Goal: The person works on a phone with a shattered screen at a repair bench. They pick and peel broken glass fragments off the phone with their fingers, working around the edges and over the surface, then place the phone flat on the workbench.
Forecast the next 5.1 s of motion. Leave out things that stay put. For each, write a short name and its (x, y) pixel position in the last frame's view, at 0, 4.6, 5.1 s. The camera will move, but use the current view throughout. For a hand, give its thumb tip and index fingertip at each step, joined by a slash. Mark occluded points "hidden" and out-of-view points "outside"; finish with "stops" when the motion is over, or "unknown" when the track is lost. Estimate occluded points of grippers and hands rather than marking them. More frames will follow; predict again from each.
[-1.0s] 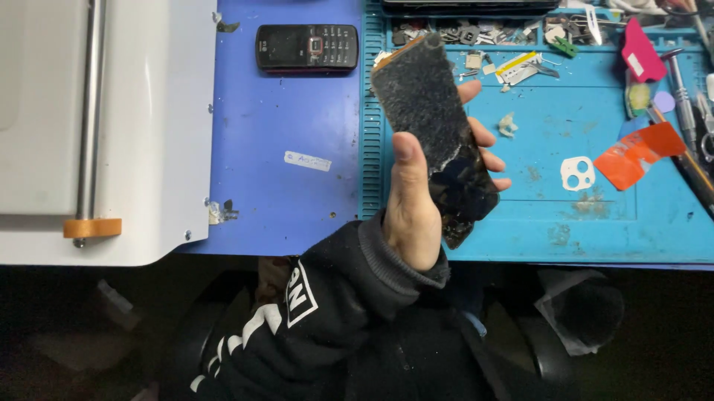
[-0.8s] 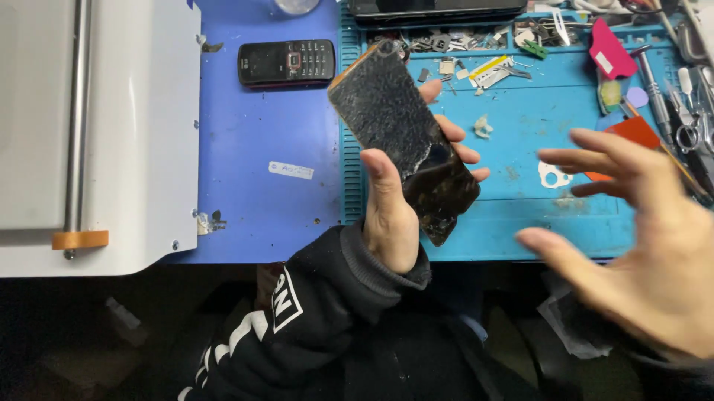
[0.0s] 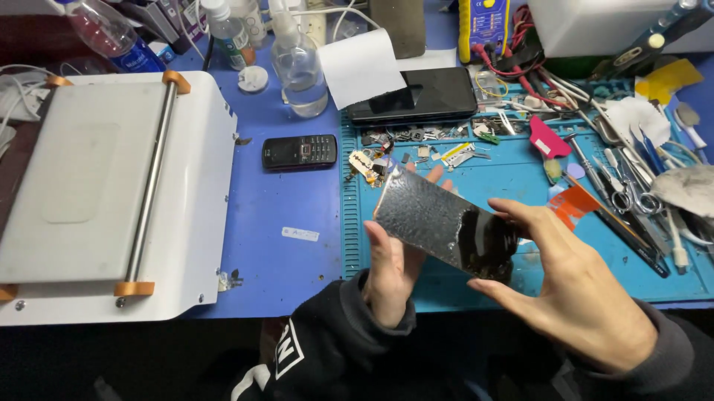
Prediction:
smartphone with shattered screen: (446, 226) (458, 274) (458, 274)
left hand: (362, 223)/(409, 170) outside (285, 392)/(283, 396)

